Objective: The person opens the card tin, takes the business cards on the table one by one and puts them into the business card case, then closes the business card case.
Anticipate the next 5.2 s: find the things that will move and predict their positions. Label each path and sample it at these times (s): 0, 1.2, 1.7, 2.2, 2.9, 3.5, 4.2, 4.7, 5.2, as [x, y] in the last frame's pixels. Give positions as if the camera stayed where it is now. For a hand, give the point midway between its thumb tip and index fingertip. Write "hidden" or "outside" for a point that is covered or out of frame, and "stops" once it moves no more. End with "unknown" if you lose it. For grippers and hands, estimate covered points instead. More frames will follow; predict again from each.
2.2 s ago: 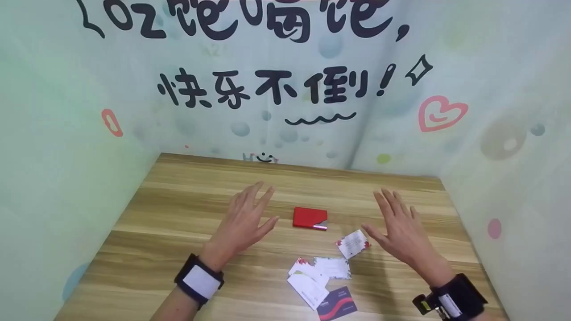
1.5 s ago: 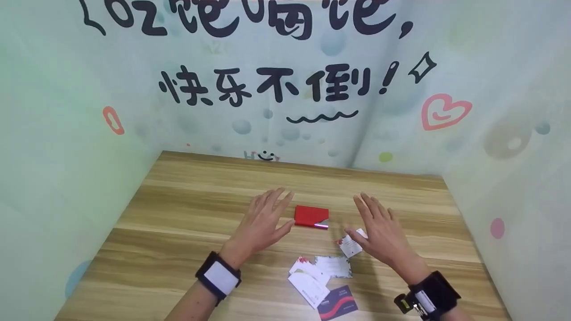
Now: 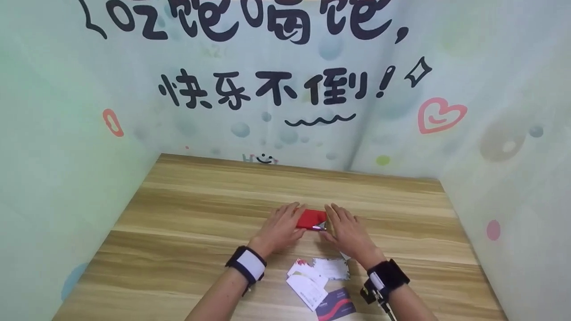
left hand: [304, 211] [305, 213] [306, 214] [305, 215] [305, 213] [307, 205] [306, 197] [302, 189] [299, 190]

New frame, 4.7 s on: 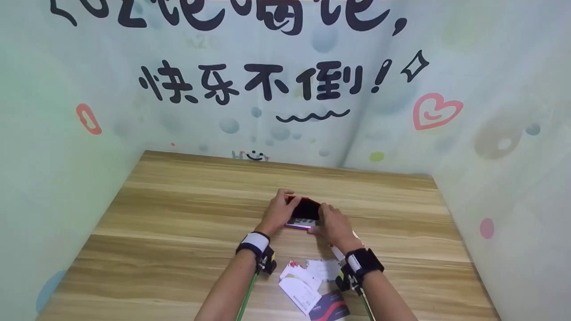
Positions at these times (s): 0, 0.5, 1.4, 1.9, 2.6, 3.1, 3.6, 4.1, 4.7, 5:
left hand: [295, 188] [291, 188] [294, 199] stops
right hand: [313, 217] [313, 218] [312, 218] [312, 217] [314, 222] [315, 224] [329, 227] [338, 237] [346, 242] [345, 243]

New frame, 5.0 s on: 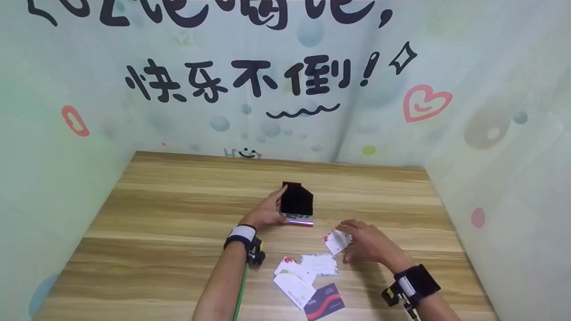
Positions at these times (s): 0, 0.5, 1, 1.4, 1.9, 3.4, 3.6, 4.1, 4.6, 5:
white business card with red flowers: [338, 241] [339, 239] [339, 240] [341, 242] [338, 242] [330, 231] [328, 227] [320, 215] [310, 208] [305, 205]
right hand: [339, 237] [342, 232] [343, 232] [345, 234] [342, 238] [337, 227] [335, 222] [327, 212] [318, 205] [312, 203]

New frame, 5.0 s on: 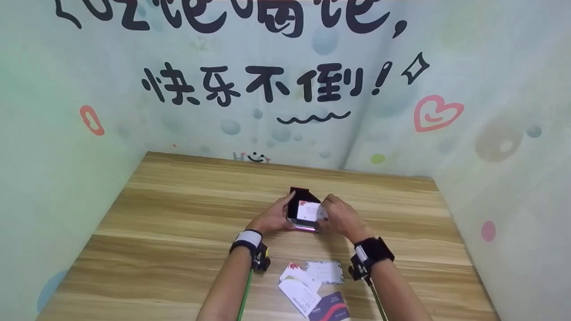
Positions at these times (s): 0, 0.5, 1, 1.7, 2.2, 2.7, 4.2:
white business card with red flowers: [312, 211] [306, 210] [301, 208] [302, 210] [301, 210] [301, 213] [302, 217]
right hand: [320, 209] [313, 208] [309, 205] [309, 206] [305, 205] [304, 213] [305, 220]

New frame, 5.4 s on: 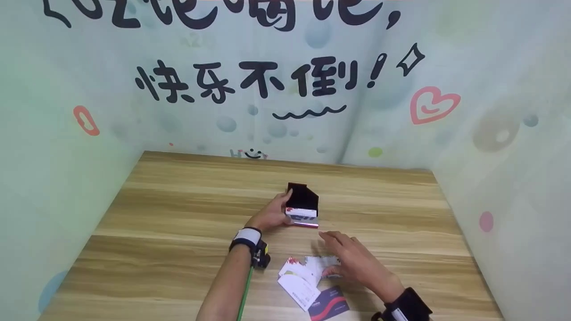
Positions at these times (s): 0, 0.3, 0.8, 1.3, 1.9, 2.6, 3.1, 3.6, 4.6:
white business card with green patterned border: [322, 267] [322, 267] [322, 267] [324, 268] [325, 266] [326, 265] [328, 258] [323, 245] [310, 223]
right hand: [321, 248] [324, 254] [329, 257] [329, 261] [332, 263] [332, 261] [335, 255] [332, 241] [318, 219]

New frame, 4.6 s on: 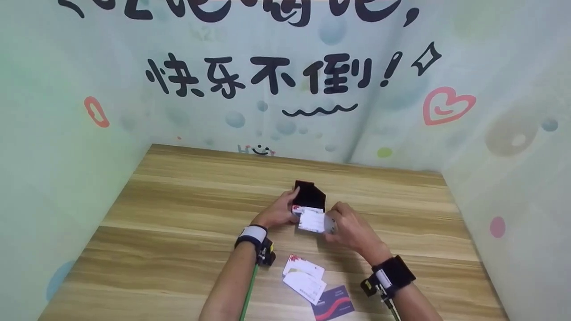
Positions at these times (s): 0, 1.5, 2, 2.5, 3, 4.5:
white business card with green patterned border: [317, 222] [309, 204] [309, 203] [309, 202] [308, 203] [305, 207]
right hand: [325, 218] [318, 201] [316, 200] [317, 198] [316, 198] [304, 206]

